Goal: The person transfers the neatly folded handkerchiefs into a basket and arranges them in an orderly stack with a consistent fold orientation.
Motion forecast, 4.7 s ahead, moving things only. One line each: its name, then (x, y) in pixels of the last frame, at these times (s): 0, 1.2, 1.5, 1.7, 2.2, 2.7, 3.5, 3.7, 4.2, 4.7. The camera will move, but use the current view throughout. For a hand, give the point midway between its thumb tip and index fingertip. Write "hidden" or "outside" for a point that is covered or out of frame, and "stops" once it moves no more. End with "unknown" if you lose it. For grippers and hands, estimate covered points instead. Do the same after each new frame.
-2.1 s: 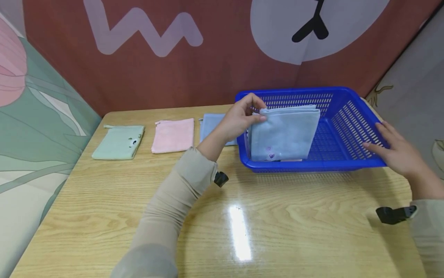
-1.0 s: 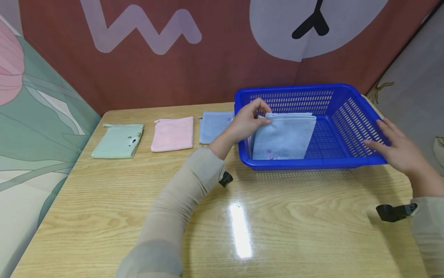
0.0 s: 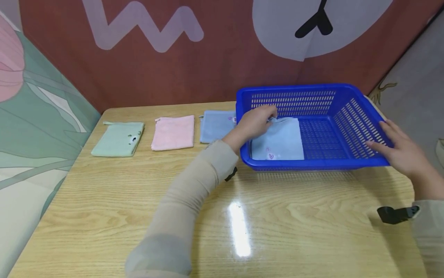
left hand: (277, 120) (267, 109) (266, 106) (268, 107) (264, 108) (240, 113) (211, 122) (203, 122) (186, 124) (167, 124)

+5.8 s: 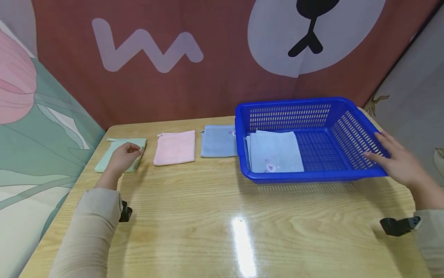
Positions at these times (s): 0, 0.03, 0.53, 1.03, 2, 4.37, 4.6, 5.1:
left hand: (142, 149) (141, 149) (132, 152) (122, 156) (108, 157) unknown

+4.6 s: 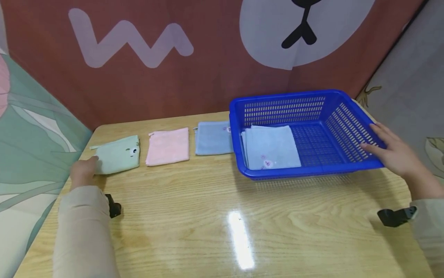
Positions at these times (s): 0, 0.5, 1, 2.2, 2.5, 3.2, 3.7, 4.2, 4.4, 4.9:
mint green folded handkerchief with a face: (117, 156) (118, 156) (119, 156) hidden hidden (109, 142) (115, 135) (121, 131) (123, 131) (129, 131)

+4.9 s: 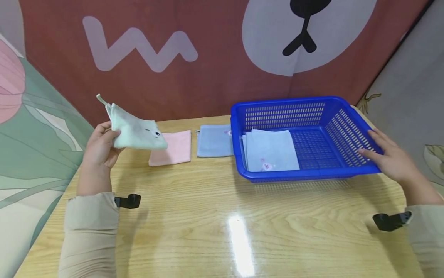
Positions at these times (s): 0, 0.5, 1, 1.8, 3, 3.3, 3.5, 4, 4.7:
mint green folded handkerchief with a face: (135, 132) (140, 131) (146, 130) (157, 130) (169, 128) (173, 127) (176, 127) (184, 127) (199, 129)
left hand: (120, 124) (126, 125) (131, 123) (142, 123) (155, 121) (158, 120) (160, 120) (169, 120) (182, 122)

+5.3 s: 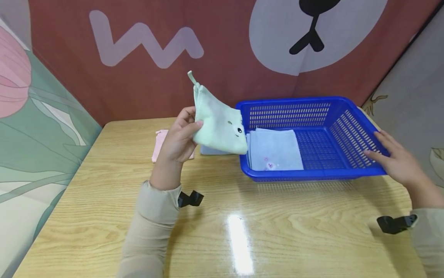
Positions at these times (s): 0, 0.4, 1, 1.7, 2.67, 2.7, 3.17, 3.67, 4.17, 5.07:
mint green folded handkerchief with a face: (219, 124) (227, 122) (241, 124) (258, 129) (279, 136) (279, 136) (285, 140) (290, 141) (289, 145) (282, 149)
left hand: (203, 116) (212, 112) (227, 114) (245, 119) (269, 125) (269, 125) (277, 127) (284, 128) (284, 134) (270, 144)

